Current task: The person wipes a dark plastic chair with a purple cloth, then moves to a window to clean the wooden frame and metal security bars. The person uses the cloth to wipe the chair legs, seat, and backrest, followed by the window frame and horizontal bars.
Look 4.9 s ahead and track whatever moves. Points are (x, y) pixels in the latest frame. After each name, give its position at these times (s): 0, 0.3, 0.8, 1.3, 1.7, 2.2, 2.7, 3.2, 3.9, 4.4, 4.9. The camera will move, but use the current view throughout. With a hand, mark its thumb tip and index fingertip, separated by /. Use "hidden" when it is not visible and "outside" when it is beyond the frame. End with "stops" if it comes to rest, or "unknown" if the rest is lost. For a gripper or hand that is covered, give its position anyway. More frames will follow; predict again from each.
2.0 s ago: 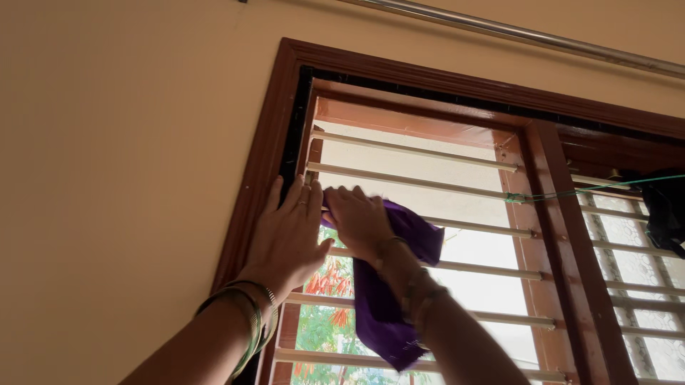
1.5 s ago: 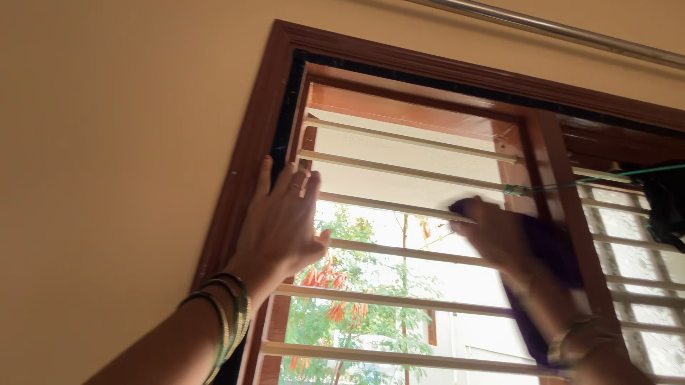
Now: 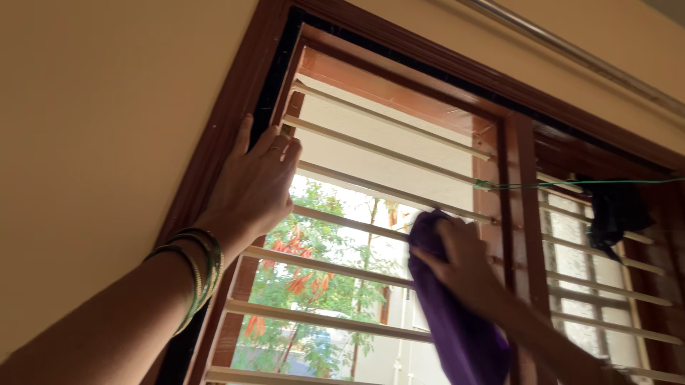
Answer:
purple cloth: (455, 310) (282, 296) (359, 293) (299, 293) (365, 266) (380, 306) (278, 322) (429, 324) (485, 369) outside outside
left hand: (280, 189)/(289, 141) (281, 173)/(287, 148) (254, 176)/(266, 153) (255, 161)/(273, 146) (227, 184)/(268, 193) (246, 221)/(258, 229) (238, 264)/(262, 221) (261, 271)/(285, 232) (276, 282)/(297, 240) (272, 270)/(298, 245) (265, 324)/(276, 283)
right hand: (420, 251)/(433, 238) (280, 207)/(294, 195) (386, 241)/(387, 220) (276, 225)/(284, 211) (367, 230)/(367, 212) (377, 249)/(368, 234) (284, 265)/(288, 247) (385, 263)/(380, 256) (472, 298)/(464, 272) (438, 292)/(440, 276) (276, 310)/(283, 294)

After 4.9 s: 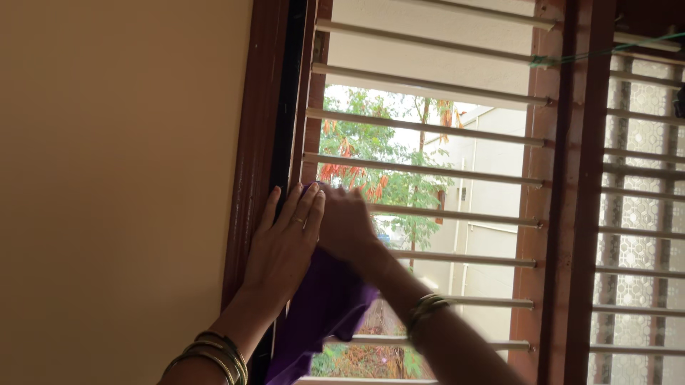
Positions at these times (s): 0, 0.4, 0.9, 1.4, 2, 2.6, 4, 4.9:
purple cloth: (326, 299) (498, 309) (342, 285) (506, 317) (450, 325) (290, 335) (498, 362) outside
left hand: (309, 226)/(320, 188) (295, 235)/(311, 189) (305, 248)/(327, 185) (295, 234)/(320, 195) (288, 250)/(313, 211) (280, 273)/(307, 216) (298, 270)/(315, 235) (318, 311)/(339, 295)
right hand: (316, 214)/(322, 199) (482, 225)/(488, 200) (343, 214)/(339, 189) (513, 238)/(513, 227) (426, 258)/(446, 208) (292, 250)/(310, 244) (505, 292)/(507, 284) outside

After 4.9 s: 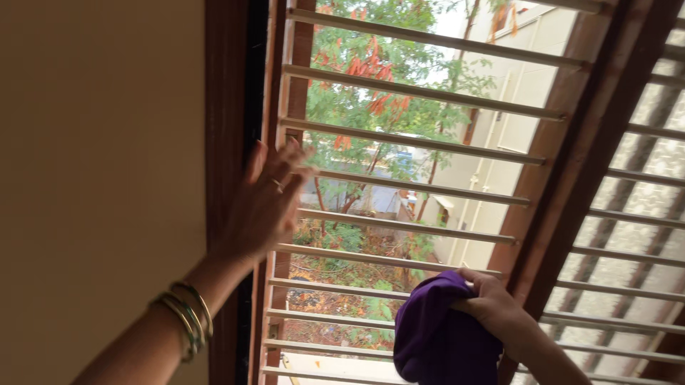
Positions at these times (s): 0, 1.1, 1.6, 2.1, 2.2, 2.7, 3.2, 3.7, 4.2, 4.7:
purple cloth: (441, 332) (308, 202) (483, 247) (334, 207) (357, 223) (492, 239) (331, 242) (329, 259) (422, 244) (375, 255)
left hand: (293, 190)/(312, 172) (258, 188)/(267, 161) (252, 206)/(286, 169) (266, 208)/(279, 175) (265, 208)/(280, 175) (269, 208)/(278, 176) (238, 214)/(253, 186) (244, 214)/(247, 186) (229, 224)/(240, 190) (225, 226)/(237, 198)
right hand: (442, 297)/(439, 287) (250, 188)/(256, 157) (449, 210)/(458, 186) (277, 190)/(277, 167) (302, 186)/(307, 180) (455, 209)/(451, 189) (291, 229)/(292, 205) (281, 223)/(285, 218) (381, 210)/(384, 209) (324, 198)/(332, 212)

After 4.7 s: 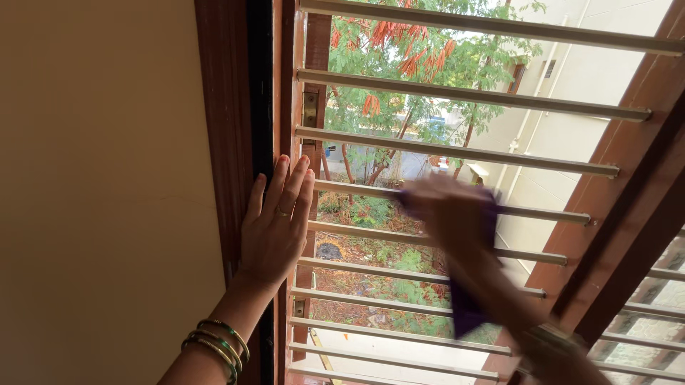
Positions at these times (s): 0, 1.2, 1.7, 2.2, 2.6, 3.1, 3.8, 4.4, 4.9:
purple cloth: (471, 257) (350, 262) (540, 284) (379, 239) (570, 293) (448, 284) (362, 287) (410, 273) (519, 299)
left hand: (294, 199)/(309, 169) (288, 212)/(296, 185) (299, 212)/(305, 190) (300, 217)/(302, 200) (300, 216)/(312, 200) (276, 218)/(300, 197) (305, 252)/(312, 226) (306, 266)/(314, 240) (308, 267)/(312, 241)
right hand: (411, 177)/(419, 194) (288, 216)/(303, 210) (493, 243)/(507, 229) (327, 216)/(326, 209) (524, 263)/(522, 242) (428, 284)/(440, 256) (329, 245)/(331, 246) (357, 244)/(358, 245) (445, 262)/(450, 260)

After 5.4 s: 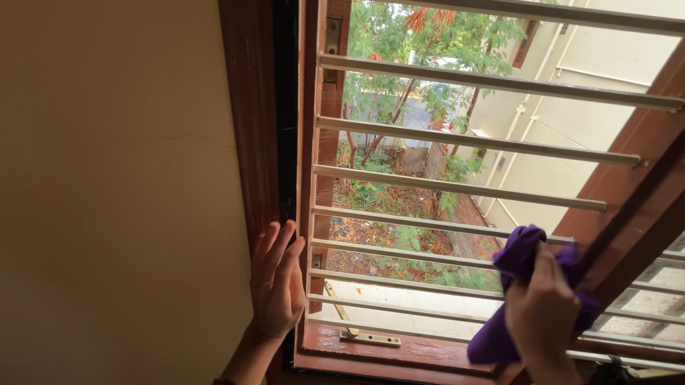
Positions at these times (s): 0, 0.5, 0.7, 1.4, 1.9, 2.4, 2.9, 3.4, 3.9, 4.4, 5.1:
purple cloth: (524, 289) (369, 260) (368, 278) (423, 283) (505, 315) (488, 349) (372, 303) (508, 338) (367, 300) (504, 328) (359, 350)
left hand: (295, 258)/(300, 237) (304, 265)/(298, 234) (302, 268)/(297, 235) (297, 270)/(299, 245) (297, 270)/(304, 250) (304, 278)/(313, 257) (308, 273)/(320, 257) (299, 268)/(311, 252) (311, 270)/(315, 252) (305, 271)/(313, 257) (294, 305)/(303, 284)
right hand: (519, 265)/(534, 242) (310, 244)/(313, 232) (316, 243)/(323, 246) (343, 276)/(360, 261) (479, 269)/(475, 261) (479, 341)/(504, 316) (303, 291)/(321, 256) (484, 292)/(473, 291) (324, 286)/(324, 268) (510, 306)/(507, 293) (362, 321)/(365, 304)

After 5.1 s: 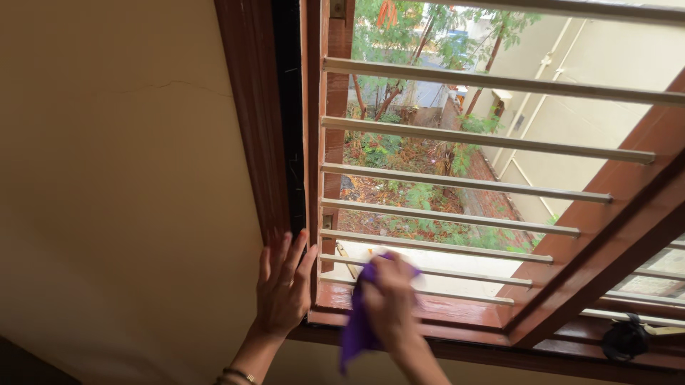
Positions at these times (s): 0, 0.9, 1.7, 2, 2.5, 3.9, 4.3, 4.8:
purple cloth: (366, 305) (484, 315) (491, 309) (419, 338) (352, 327) (369, 352) (342, 341) (428, 356)
left hand: (305, 264)/(313, 243) (308, 264)/(308, 239) (304, 271)/(310, 244) (305, 267)/(309, 245) (304, 272)/(309, 246) (304, 273)/(310, 250) (311, 273)/(313, 251) (313, 276)/(313, 259)
right hand: (368, 279)/(371, 264) (455, 288)/(454, 283) (494, 301)/(491, 278) (436, 330)/(434, 293) (345, 307)/(342, 293) (386, 355)/(376, 324) (322, 343)/(318, 302) (410, 360)/(411, 346)

